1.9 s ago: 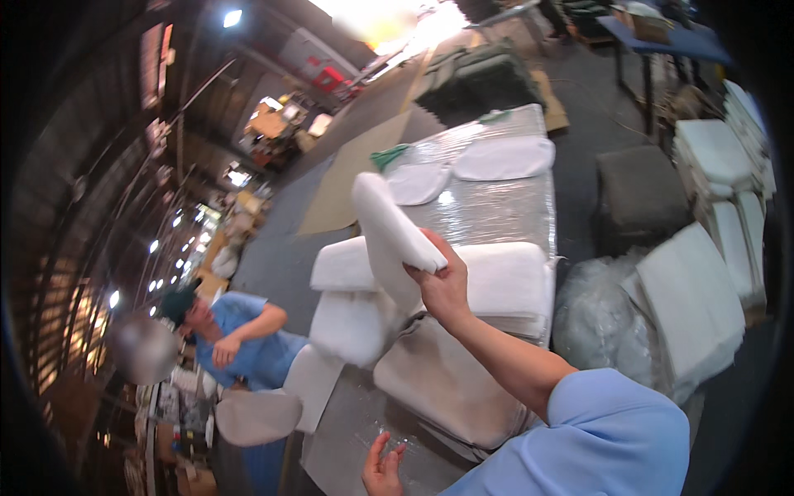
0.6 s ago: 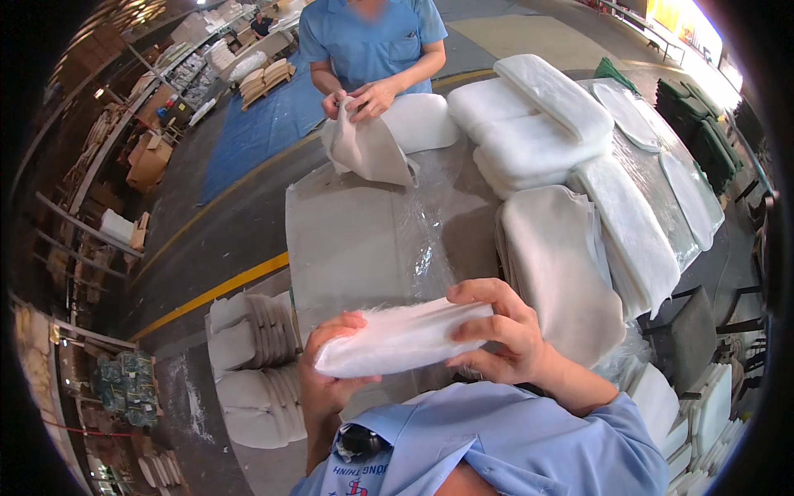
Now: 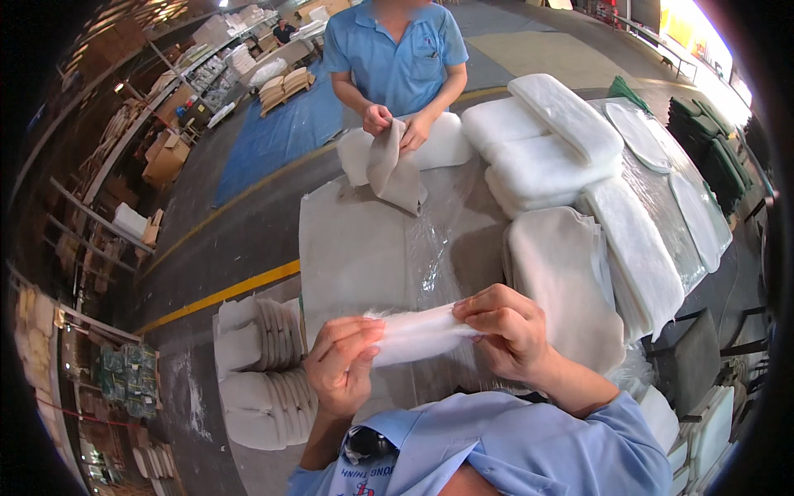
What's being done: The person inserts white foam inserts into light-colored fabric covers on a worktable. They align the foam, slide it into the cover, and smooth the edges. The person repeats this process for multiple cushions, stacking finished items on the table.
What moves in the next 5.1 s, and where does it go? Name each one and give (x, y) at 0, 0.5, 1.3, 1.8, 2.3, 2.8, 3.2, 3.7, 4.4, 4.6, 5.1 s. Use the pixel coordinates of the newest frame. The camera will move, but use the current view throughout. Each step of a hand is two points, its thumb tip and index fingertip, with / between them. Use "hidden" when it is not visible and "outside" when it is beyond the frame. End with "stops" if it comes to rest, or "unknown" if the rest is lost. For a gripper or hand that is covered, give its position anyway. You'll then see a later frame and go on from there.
white foam insert: (416, 336) (415, 339) (437, 333) (433, 339) (428, 344) (444, 342) (426, 343) (444, 346) (403, 331) (417, 314) (405, 322)
left hand: (383, 341)/(378, 330) (371, 322)/(371, 326) (417, 310)/(392, 280) (390, 285)/(377, 287) (389, 297)/(374, 301) (433, 332)/(421, 307) (407, 312)/(392, 298) (403, 296)/(385, 285) (390, 286)/(395, 261) (399, 293)/(406, 262) (381, 307)/(364, 267)
right hand: (462, 332)/(471, 324) (452, 308)/(474, 307) (415, 283)/(432, 275) (402, 292)/(418, 284) (405, 309)/(399, 307) (397, 280)/(387, 270) (370, 275)/(362, 277) (391, 271)/(385, 276) (387, 308)/(386, 302) (433, 279)/(423, 303) (400, 317)/(416, 329)

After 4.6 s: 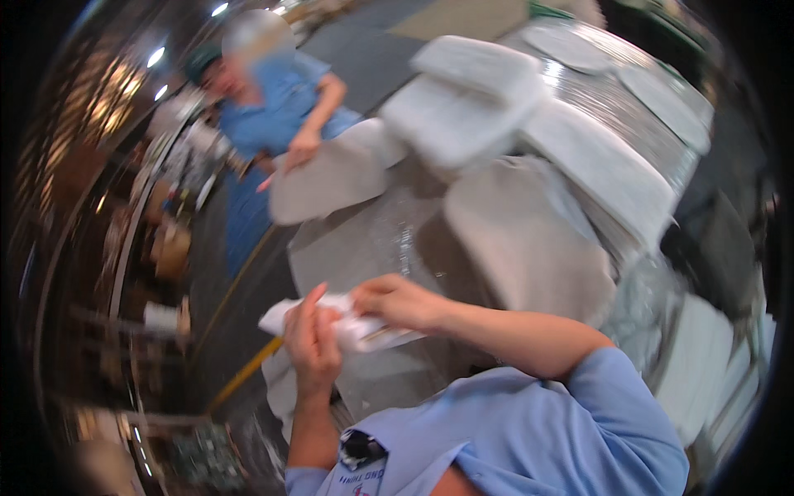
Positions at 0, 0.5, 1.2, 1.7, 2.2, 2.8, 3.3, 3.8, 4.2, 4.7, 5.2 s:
white foam insert: (347, 326) (335, 336) (329, 335) (335, 343) (322, 355) (333, 372) (335, 372) (334, 377) (336, 377) (338, 383) (338, 390)
left hand: (322, 315)/(320, 289) (309, 331)/(279, 307) (287, 339)/(287, 317) (289, 323)/(285, 291) (290, 348)/(282, 310) (297, 364)/(280, 323) (273, 350)/(273, 321) (289, 339)/(302, 323) (291, 349)/(305, 338) (287, 351)/(300, 339) (287, 353)/(298, 344)
right hand: (351, 293)/(354, 315) (336, 332)/(356, 337) (325, 331)/(331, 321) (316, 309)/(334, 322) (309, 343)/(329, 345) (291, 316)/(312, 339) (294, 337)/(318, 344) (300, 336)/(309, 329) (336, 379)/(329, 377) (311, 364)/(308, 361) (318, 379)/(309, 365)

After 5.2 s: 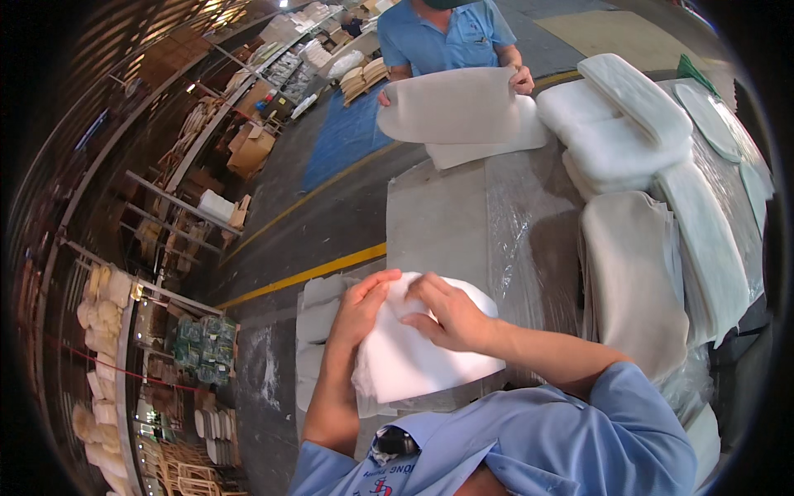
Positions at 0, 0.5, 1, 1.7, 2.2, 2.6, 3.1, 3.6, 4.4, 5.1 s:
white foam insert: (424, 343) (425, 341) (418, 337) (410, 342) (407, 338) (403, 326) (408, 322) (407, 324) (422, 341) (423, 345)
left hand: (385, 283)/(398, 277) (364, 270)/(396, 275) (376, 302)/(382, 271) (354, 339)/(370, 315) (378, 334)/(349, 309) (375, 323)/(343, 297) (357, 308)/(354, 289) (334, 312)/(347, 289) (355, 321)/(369, 294) (357, 329)/(370, 315)
right hand: (411, 324)/(410, 307) (396, 312)/(387, 307) (413, 322)/(402, 316) (406, 328)/(401, 324) (401, 327)/(397, 322) (399, 375)/(381, 366) (409, 372)/(392, 370) (369, 360)/(384, 348) (379, 297)/(379, 294) (406, 346)/(406, 339)

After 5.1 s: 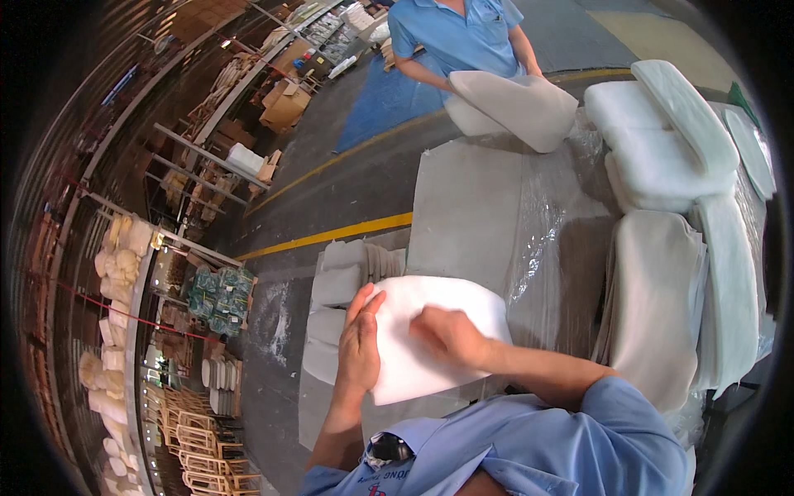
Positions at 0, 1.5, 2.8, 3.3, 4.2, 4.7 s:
white foam insert: (432, 337) (429, 343) (434, 350) (451, 319) (489, 325) (483, 318)
left hand: (366, 314)/(383, 299) (354, 322)/(370, 303) (355, 332)/(369, 301) (413, 309)/(407, 270) (456, 263)/(451, 205) (452, 259)/(449, 200)
right hand: (414, 335)/(416, 328) (413, 331)/(428, 319) (441, 369)/(425, 357) (471, 325)/(466, 313) (482, 241)/(471, 266) (482, 260)/(477, 277)

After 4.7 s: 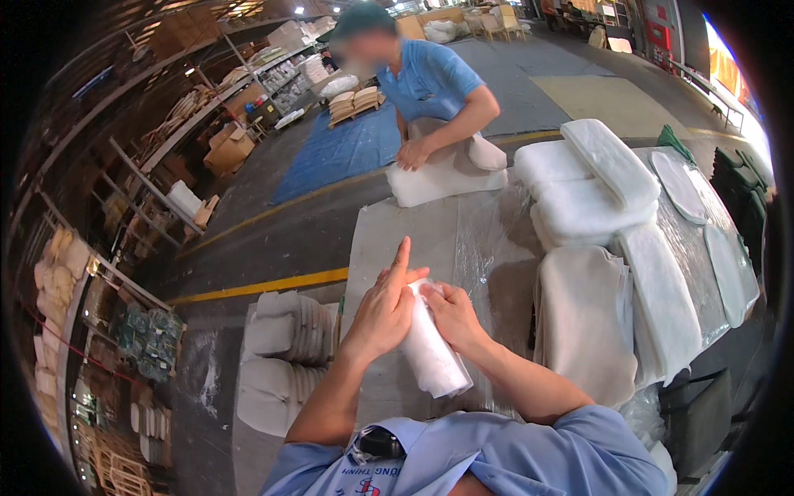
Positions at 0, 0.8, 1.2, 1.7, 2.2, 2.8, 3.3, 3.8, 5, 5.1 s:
white foam insert: (431, 341) (424, 347) (436, 348) (476, 331) (479, 328) (447, 339) (457, 336) (485, 362) (377, 339) (377, 345)
small white fiber tuft: hidden hidden hidden (344, 246) (338, 357) (343, 319) hidden hidden hidden hidden
left hand: (403, 287)/(401, 235) (401, 297)/(365, 236) (410, 278)/(390, 235) (344, 255)/(353, 239) (336, 351)/(340, 343) (340, 315)/(342, 316) (380, 312)/(385, 316) (333, 307)/(330, 300) (346, 341)/(345, 317) (348, 348)/(346, 320)
right hand: (426, 293)/(420, 309) (386, 229)/(384, 247) (380, 266)/(386, 259) (439, 308)/(478, 221) (516, 302)/(526, 236) (456, 310)/(498, 255) (455, 307)/(518, 267) (519, 355)/(548, 333) (431, 395)/(463, 323) (414, 393)/(443, 318)

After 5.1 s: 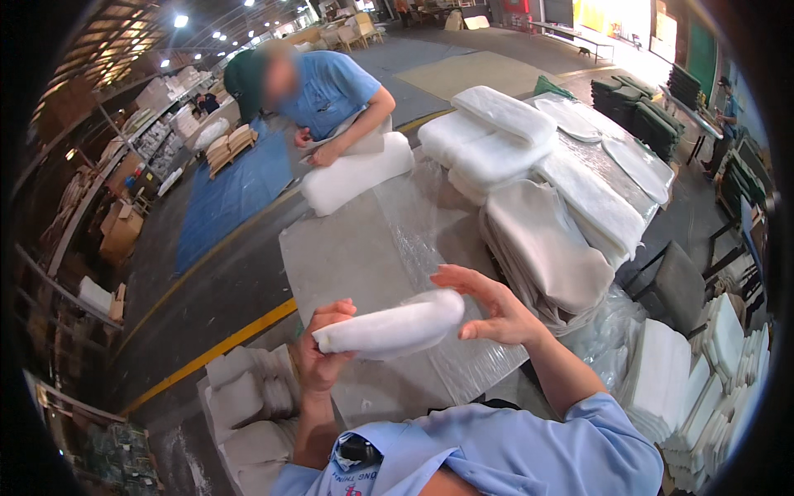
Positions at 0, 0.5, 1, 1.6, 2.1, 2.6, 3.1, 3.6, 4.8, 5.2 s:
white foam insert: (391, 327) (399, 331) (389, 321) (393, 318) (389, 319) (386, 328) (382, 321) (395, 304) (377, 328) (354, 329)
left hand: (361, 348)/(347, 318) (382, 355)/(361, 324) (377, 337)/(372, 329) (380, 315)/(372, 303) (368, 301)/(365, 308) (364, 297)/(362, 306) (366, 299)/(358, 275) (345, 272)/(354, 286) (332, 303)/(336, 289) (329, 311)/(332, 312)
right hand: (462, 343)/(444, 266) (433, 344)/(421, 302) (426, 325)/(425, 311) (418, 308)/(423, 305) (405, 291)/(421, 285) (384, 311)/(406, 288) (375, 297)/(387, 283) (369, 281)/(385, 285) (335, 295)/(345, 324) (351, 352)/(367, 319)

